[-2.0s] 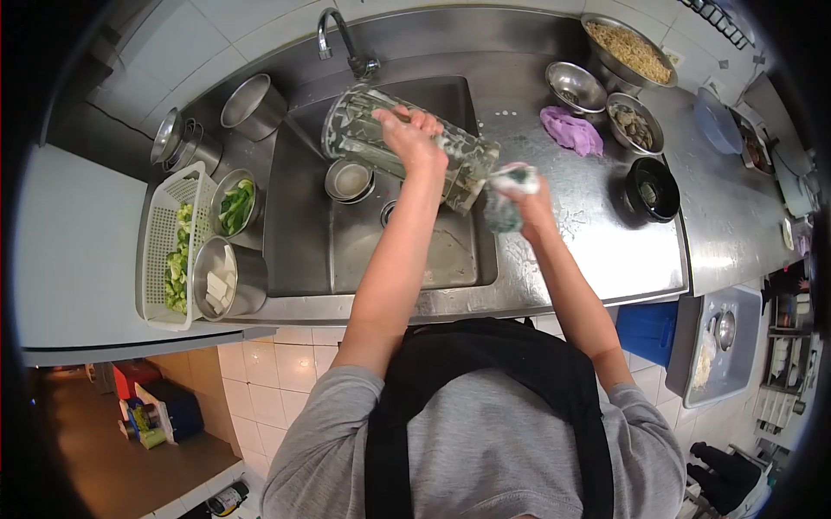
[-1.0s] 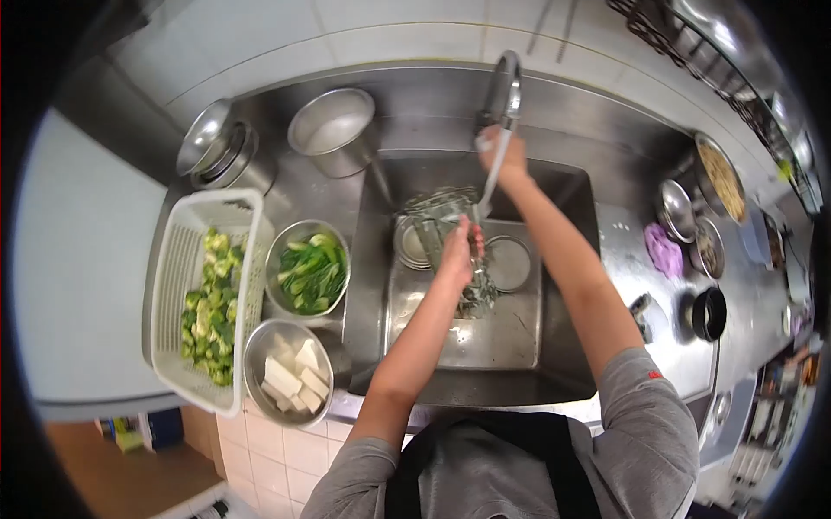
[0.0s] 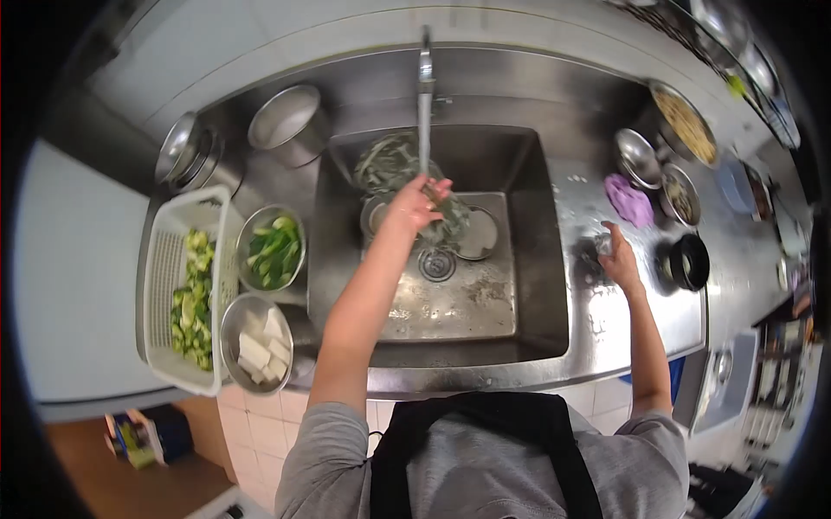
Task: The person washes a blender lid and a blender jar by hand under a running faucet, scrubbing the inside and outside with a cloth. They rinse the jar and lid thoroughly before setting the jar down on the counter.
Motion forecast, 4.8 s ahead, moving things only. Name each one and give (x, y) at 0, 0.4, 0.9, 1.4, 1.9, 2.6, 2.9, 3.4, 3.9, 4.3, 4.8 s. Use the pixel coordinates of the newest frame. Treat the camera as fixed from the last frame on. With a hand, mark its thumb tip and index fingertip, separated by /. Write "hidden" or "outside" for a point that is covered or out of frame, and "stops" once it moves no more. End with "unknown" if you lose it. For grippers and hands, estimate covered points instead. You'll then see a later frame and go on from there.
clear blender jar: (409, 188) (406, 224) (414, 214) (413, 189) (415, 207) (363, 236) (370, 240) (437, 266) (424, 255) (426, 267) (439, 284)
green and white scrubbing cloth: (595, 253) (280, 117) (283, 122) (283, 122) (283, 122) (274, 132) (365, 180) (420, 274) (469, 261) (461, 282) (471, 292)
left hand: (424, 173)/(431, 180) (421, 209)/(428, 221) (438, 205)/(439, 217) (395, 159)/(395, 179) (416, 199)/(410, 218) (368, 274)/(368, 288) (378, 256)/(375, 275) (459, 304)/(435, 306) (453, 302)/(431, 302) (445, 293)/(421, 294) (443, 284)/(417, 284)
right hand: (602, 257)/(605, 221) (266, 125)/(275, 89) (400, 156)/(408, 167) (388, 149)/(413, 151) (376, 158)/(391, 157) (282, 123)/(277, 113) (372, 174)/(359, 150) (440, 267)/(426, 263) (461, 236)/(442, 237) (449, 266)/(437, 267) (484, 301)/(469, 297)

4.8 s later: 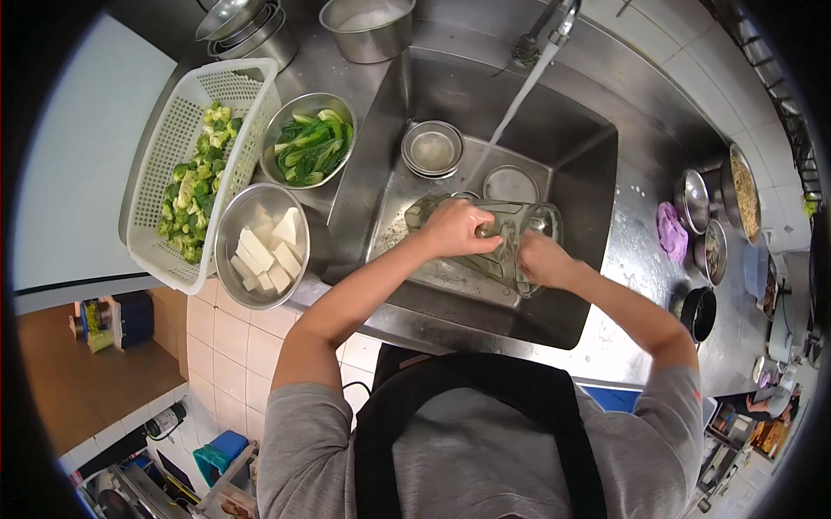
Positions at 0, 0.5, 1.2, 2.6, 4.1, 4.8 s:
clear blender jar: (493, 239) (491, 222) (510, 243) (501, 210) (510, 240) (521, 234)
green and white scrubbing cloth: (512, 257) (538, 211) (536, 190) (521, 224) hidden hidden
left hand: (498, 241)/(470, 231) (510, 242)/(483, 241) (501, 228)/(476, 224) (517, 260)/(493, 258) (511, 274)/(488, 269) (506, 215)/(485, 213)
right hand: (521, 270)/(507, 261) (542, 204)/(535, 194) (551, 196)/(542, 180) (518, 210)/(514, 209) (485, 261)/(479, 254) (483, 252)/(474, 245)

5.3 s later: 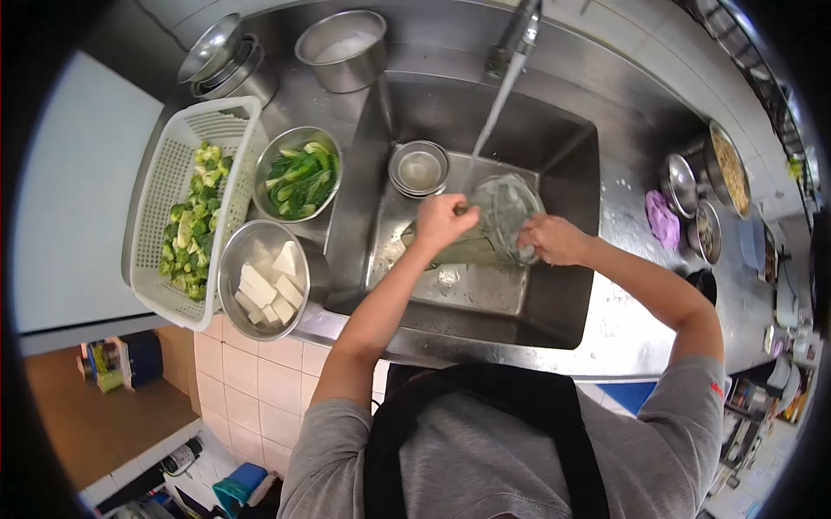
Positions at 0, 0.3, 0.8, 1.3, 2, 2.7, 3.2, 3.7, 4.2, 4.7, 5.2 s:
clear blender jar: (483, 227) (473, 193) (466, 180) (485, 161) (462, 156) (480, 156) (461, 147) (492, 163) (470, 133) (502, 147) (501, 134)
green and white scrubbing cloth: (517, 234) (416, 106) (342, 48) stops
left hand: (476, 209)/(459, 214) (474, 178)/(463, 195) (464, 159)/(461, 171) (477, 122)/(478, 133) (457, 110)/(463, 118) (478, 119)/(476, 126) (425, 125)/(434, 135) (501, 127)/(498, 142) (464, 109)/(451, 122) (513, 114)/(500, 122) (537, 95)/(513, 96)
right hand: (538, 248)/(525, 247) (424, 100)/(410, 84) (447, 113)/(443, 115) (532, 202)/(519, 179) (598, 247)/(618, 232) (596, 189)/(615, 167) (470, 85)/(461, 102) (482, 98)/(488, 106) (468, 103)/(490, 101) (523, 107)/(525, 131) (557, 160)/(538, 164)

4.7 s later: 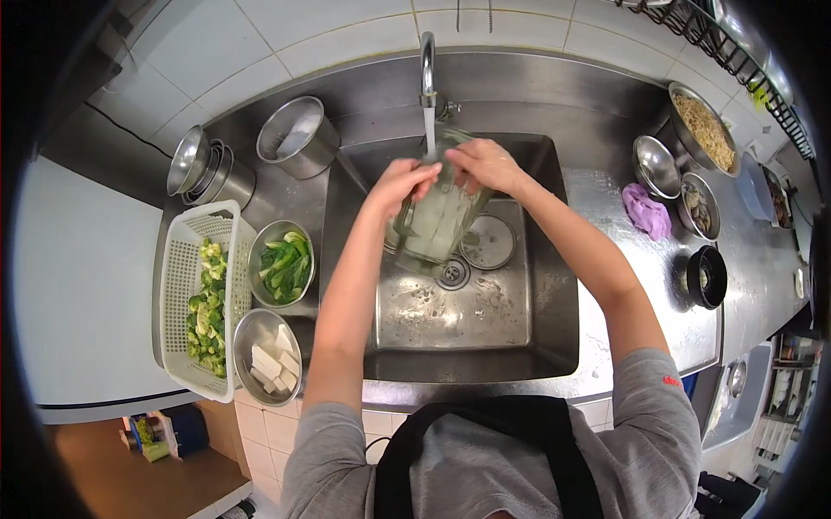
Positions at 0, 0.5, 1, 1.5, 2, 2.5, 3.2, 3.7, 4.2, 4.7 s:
clear blender jar: (441, 201) (446, 185) (401, 208) (436, 184) (399, 205) (462, 176) (454, 193) (440, 202) (462, 192) (416, 201)
left hand: (441, 167)/(434, 178) (463, 137)/(444, 146) (419, 158)/(402, 170) (423, 174)/(406, 195) (369, 212)/(369, 230) (451, 152)/(433, 166) (502, 235)/(503, 225) (504, 251)/(506, 237) (512, 241)/(517, 223) (442, 186)/(422, 192)
right hand: (449, 157)/(462, 177) (513, 190)/(494, 200) (428, 140)/(429, 162) (408, 107)/(417, 112) (462, 134)/(453, 147) (557, 150)/(523, 141) (509, 224)/(499, 219) (515, 231)/(508, 230) (513, 219)/(505, 216) (432, 135)/(441, 137)

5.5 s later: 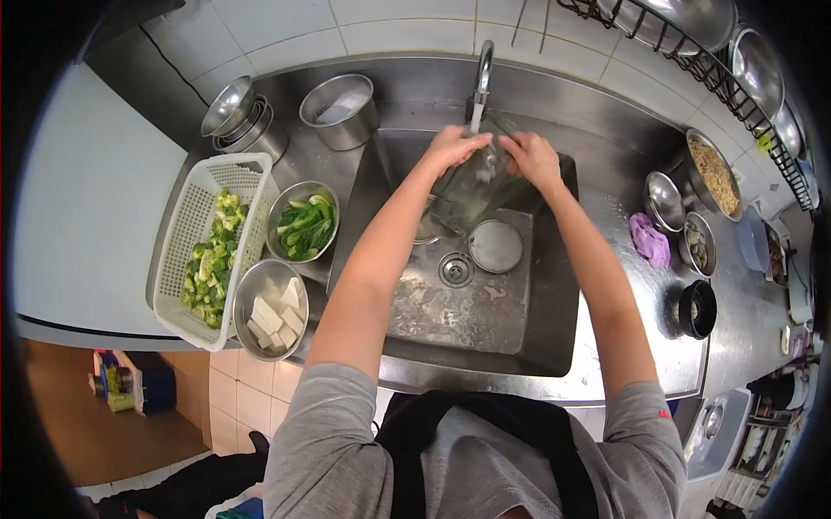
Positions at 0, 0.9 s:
clear blender jar: (475, 182) (472, 204)
right hand: (500, 141)/(513, 157) (507, 235)/(501, 238)

